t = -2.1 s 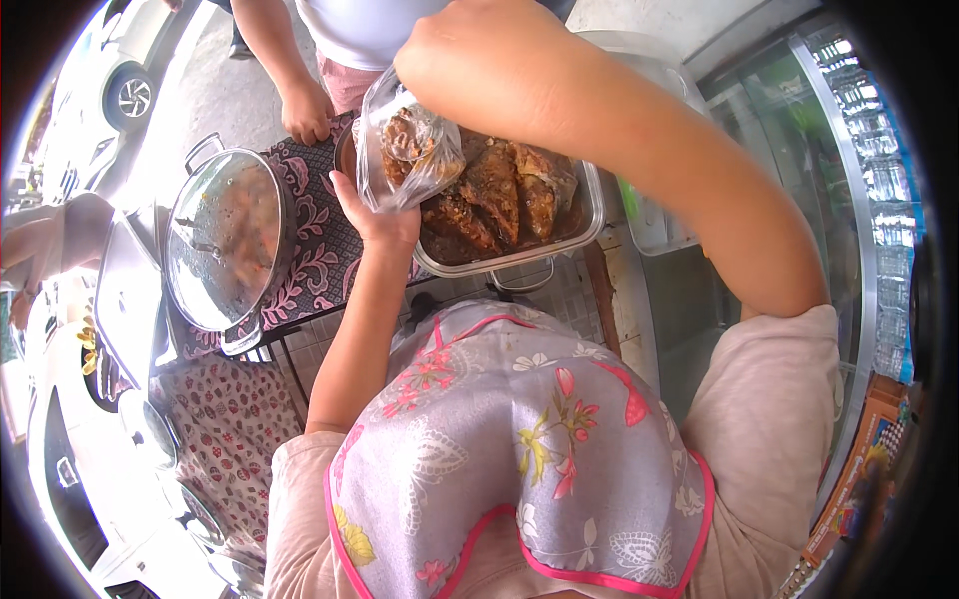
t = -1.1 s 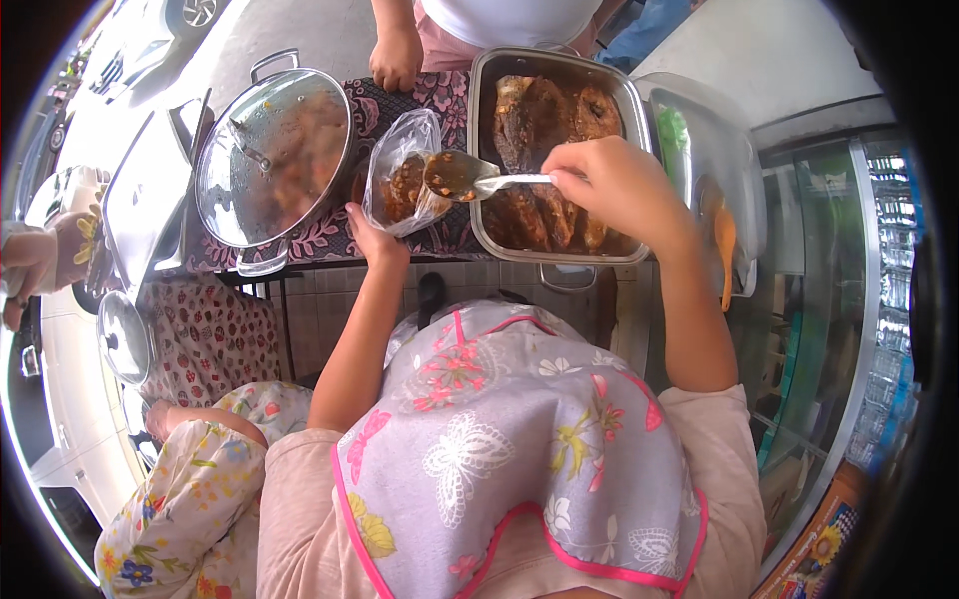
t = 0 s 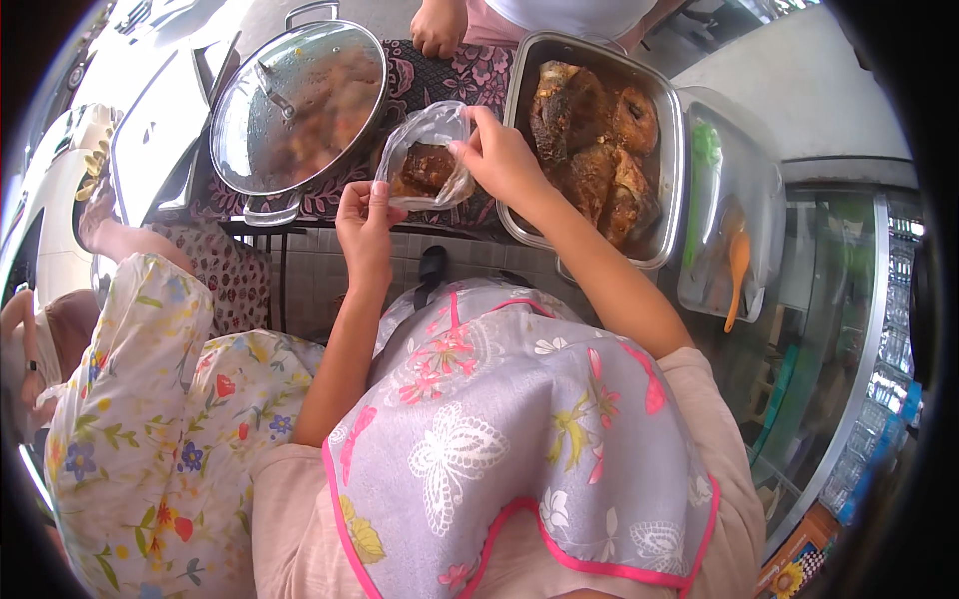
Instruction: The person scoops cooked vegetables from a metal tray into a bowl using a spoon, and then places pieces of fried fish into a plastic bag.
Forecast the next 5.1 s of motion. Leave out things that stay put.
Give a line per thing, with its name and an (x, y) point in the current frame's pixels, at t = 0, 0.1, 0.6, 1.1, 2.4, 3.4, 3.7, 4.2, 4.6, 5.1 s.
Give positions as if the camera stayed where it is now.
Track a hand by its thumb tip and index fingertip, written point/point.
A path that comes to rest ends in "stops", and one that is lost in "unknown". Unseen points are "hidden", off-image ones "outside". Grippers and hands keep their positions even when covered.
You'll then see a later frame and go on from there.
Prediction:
clear plastic bag of fried fish: (427, 160) (423, 152) (426, 152) (420, 139) (414, 159) (455, 133) (685, 46) (427, 155) (444, 97) (449, 122)
left hand: (383, 185)/(384, 191) (376, 168)/(377, 174) (398, 117)/(393, 120) (452, 167)/(381, 79) (464, 198)/(442, 123) (444, 128)/(446, 119) (535, 31)/(608, 9) (413, 148)/(413, 138) (430, 107)/(436, 99) (449, 80)/(455, 84)
right hand: (460, 143)/(467, 113) (462, 124)/(462, 105) (422, 139)/(425, 128) (403, 116)/(427, 105) (444, 161)/(451, 155) (505, 143)/(483, 175) (436, 120)/(409, 199) (423, 130)/(413, 119) (446, 109)/(442, 98) (465, 84)/(457, 67)

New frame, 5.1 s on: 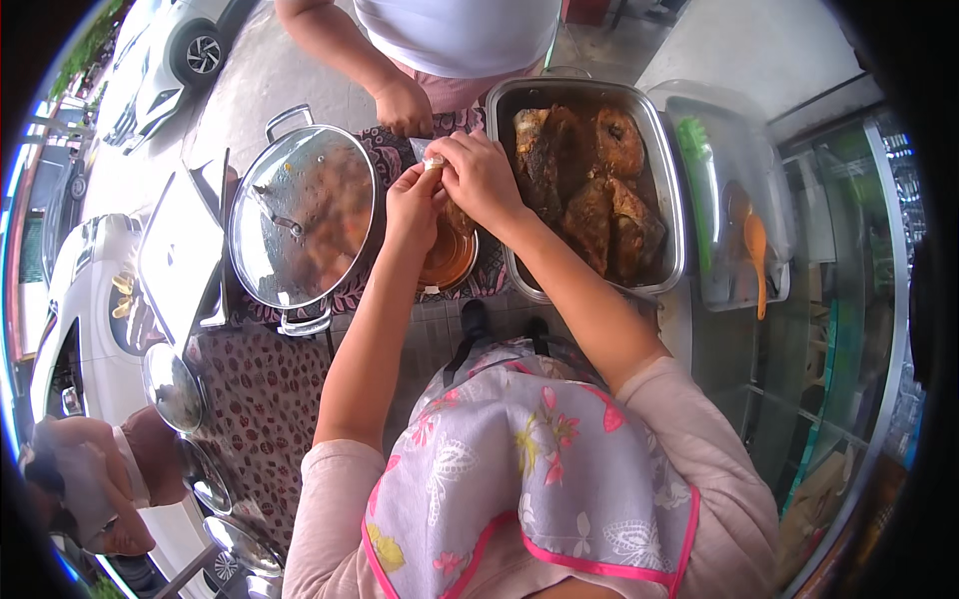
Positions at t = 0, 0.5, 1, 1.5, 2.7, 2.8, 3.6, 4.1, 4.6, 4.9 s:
clear plastic bag of fried fish: (445, 202) (444, 191) (448, 184) (447, 176) hidden hidden hidden hidden hidden hidden
left hand: (434, 161)/(440, 162) (431, 157)/(433, 163) (433, 156)/(442, 158) (437, 150)/(439, 152) (670, 172)/(663, 124) (697, 192)/(691, 135) (814, 569)/(834, 564) outside outside outside
right hand: (449, 163)/(436, 150) (453, 162)/(454, 151) (455, 153)/(459, 149) (445, 136)/(454, 134) (635, 381)/(640, 378) (645, 404)/(650, 401) outside/(688, 598) outside outside outside

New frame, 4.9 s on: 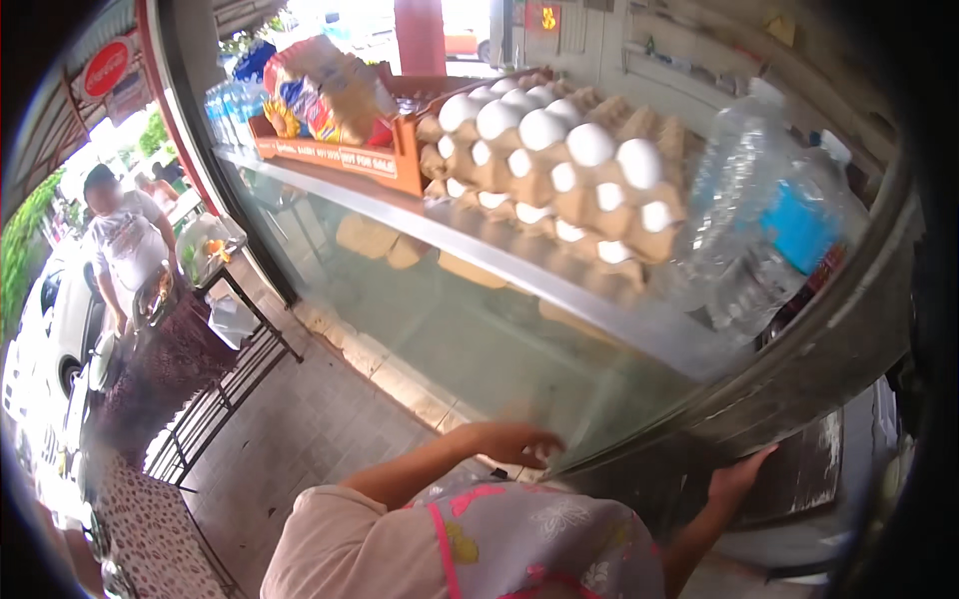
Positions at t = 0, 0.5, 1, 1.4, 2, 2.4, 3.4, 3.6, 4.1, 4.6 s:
blue plastic bag: hidden hidden hidden hidden (693, 60) (693, 60) (677, 53) (677, 52) (683, 55) (659, 57)
left hand: (544, 463)/(563, 446) (528, 491)/(527, 489) (571, 496)/(565, 495) (640, 408)/(633, 413) (694, 215)/(688, 215) (654, 161)/(649, 159) (643, 63)/(638, 60) (675, 54)/(670, 52) (678, 59)/(673, 55) (667, 54)/(661, 53)
right hand: (744, 449)/(764, 437) (770, 458)/(721, 425) (758, 394)/(745, 388) (776, 279)/(770, 278) (753, 151)/(750, 151) (707, 99)/(705, 100) (679, 47)/(679, 48) (678, 46)/(679, 47) (683, 50)/(684, 52) (681, 57)/(681, 57)

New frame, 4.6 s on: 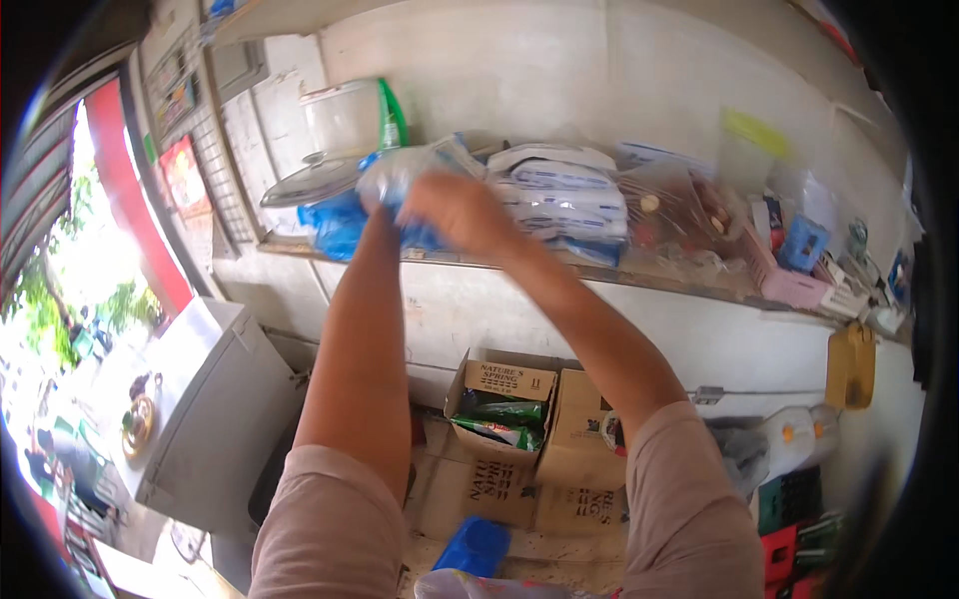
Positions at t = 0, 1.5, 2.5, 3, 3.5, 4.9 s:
blue plastic bag: (352, 222) (365, 234) (379, 237) (378, 233) (422, 225) hidden
pack of clear plastic bags: (417, 168) (425, 177) (448, 177) (446, 190) hidden hidden
left hand: (405, 169)/(384, 169) (407, 208)/(397, 176) (419, 177)/(423, 172) (409, 192)/(415, 188) (444, 164)/(443, 161) (416, 196)/(415, 189)
right hand: (413, 216)/(420, 213) (429, 219)/(431, 209) (431, 199)/(431, 184) (440, 221)/(436, 208) (451, 204)/(458, 203) unknown

